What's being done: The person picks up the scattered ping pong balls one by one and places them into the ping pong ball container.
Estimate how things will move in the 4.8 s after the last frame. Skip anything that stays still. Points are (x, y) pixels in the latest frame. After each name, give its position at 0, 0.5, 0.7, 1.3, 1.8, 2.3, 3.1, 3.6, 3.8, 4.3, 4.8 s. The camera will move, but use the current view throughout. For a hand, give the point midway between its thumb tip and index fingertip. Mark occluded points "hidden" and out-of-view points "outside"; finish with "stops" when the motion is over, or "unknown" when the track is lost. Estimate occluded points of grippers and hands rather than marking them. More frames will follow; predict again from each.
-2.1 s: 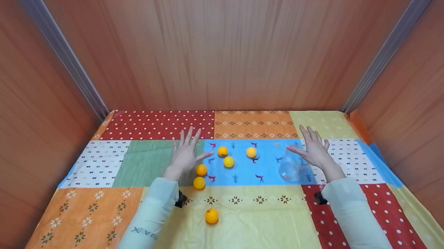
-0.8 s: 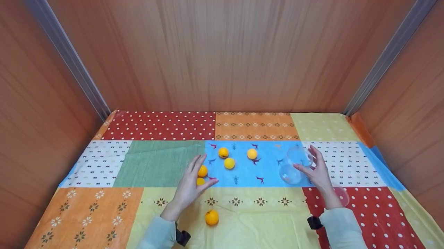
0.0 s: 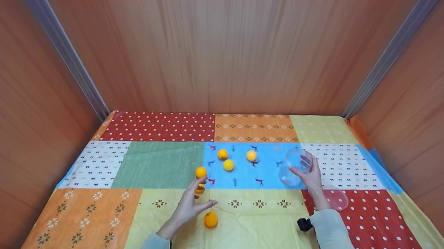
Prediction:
orange ping pong ball: (211, 220) (211, 220) (211, 220) (211, 220) (210, 219) (211, 216) (220, 207) (226, 201) (228, 199) (236, 192) (243, 187)
left hand: (209, 188) (210, 199) (211, 205) (211, 216) (210, 220) (211, 216) (219, 206) (225, 201) (228, 198) (236, 191) (242, 186)

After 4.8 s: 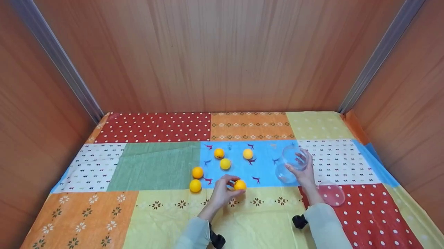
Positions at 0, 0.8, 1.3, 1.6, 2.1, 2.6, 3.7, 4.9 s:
orange ping pong ball: (240, 186) (250, 179) (256, 174) (259, 170) (267, 162) (276, 156) (294, 149) (292, 165)
left hand: (239, 185) (249, 177) (254, 173) (259, 168) (267, 161) (275, 155) (293, 148) (280, 145)

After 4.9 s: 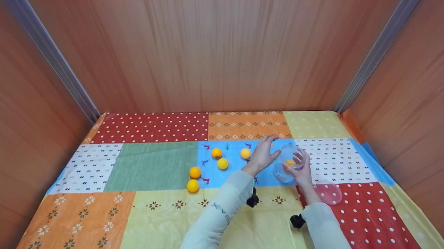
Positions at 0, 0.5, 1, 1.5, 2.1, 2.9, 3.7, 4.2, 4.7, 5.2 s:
pale orange ping pong ball: (245, 154) (245, 154) (245, 154) (245, 154) (245, 154) (246, 154) (244, 154) (246, 149) (249, 147) (254, 145)
left hand: (277, 144) (266, 143) (257, 142) (249, 145) (246, 149) (245, 153) (242, 152) (246, 148) (248, 146) (254, 144)

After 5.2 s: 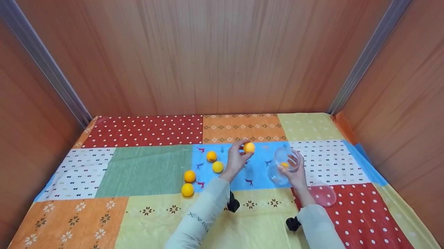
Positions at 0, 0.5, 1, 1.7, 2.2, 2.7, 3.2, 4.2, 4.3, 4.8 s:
pale orange ping pong ball: (249, 148) (257, 148) (268, 149) (282, 150) (279, 162) (276, 173) stops
left hand: (249, 146) (257, 147) (268, 147) (283, 148) (286, 149) (282, 149) (273, 151) (242, 157) (239, 157) (225, 159)

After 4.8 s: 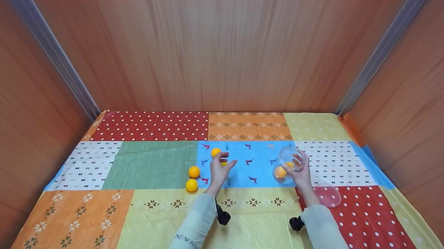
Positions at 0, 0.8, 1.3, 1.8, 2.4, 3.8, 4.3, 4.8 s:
yellow ping pong ball: (223, 163) (222, 164) (221, 163) (222, 164) (222, 163) (233, 159) (240, 155) (247, 153)
left hand: (229, 157) (219, 161) (219, 162) (219, 163) (220, 163) (231, 159) (239, 155) (245, 153)

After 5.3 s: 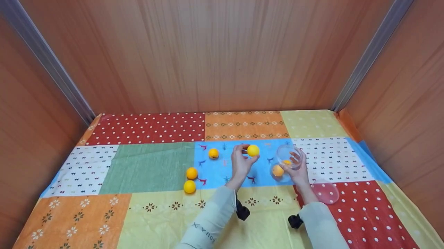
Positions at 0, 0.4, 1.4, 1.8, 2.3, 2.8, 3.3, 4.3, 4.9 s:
yellow ping pong ball: (253, 151) (262, 148) (281, 147) (283, 159) (286, 170) stops
left hand: (252, 150) (260, 148) (281, 146) (286, 147) (283, 148) (271, 151) (258, 153) (230, 161) (213, 169)

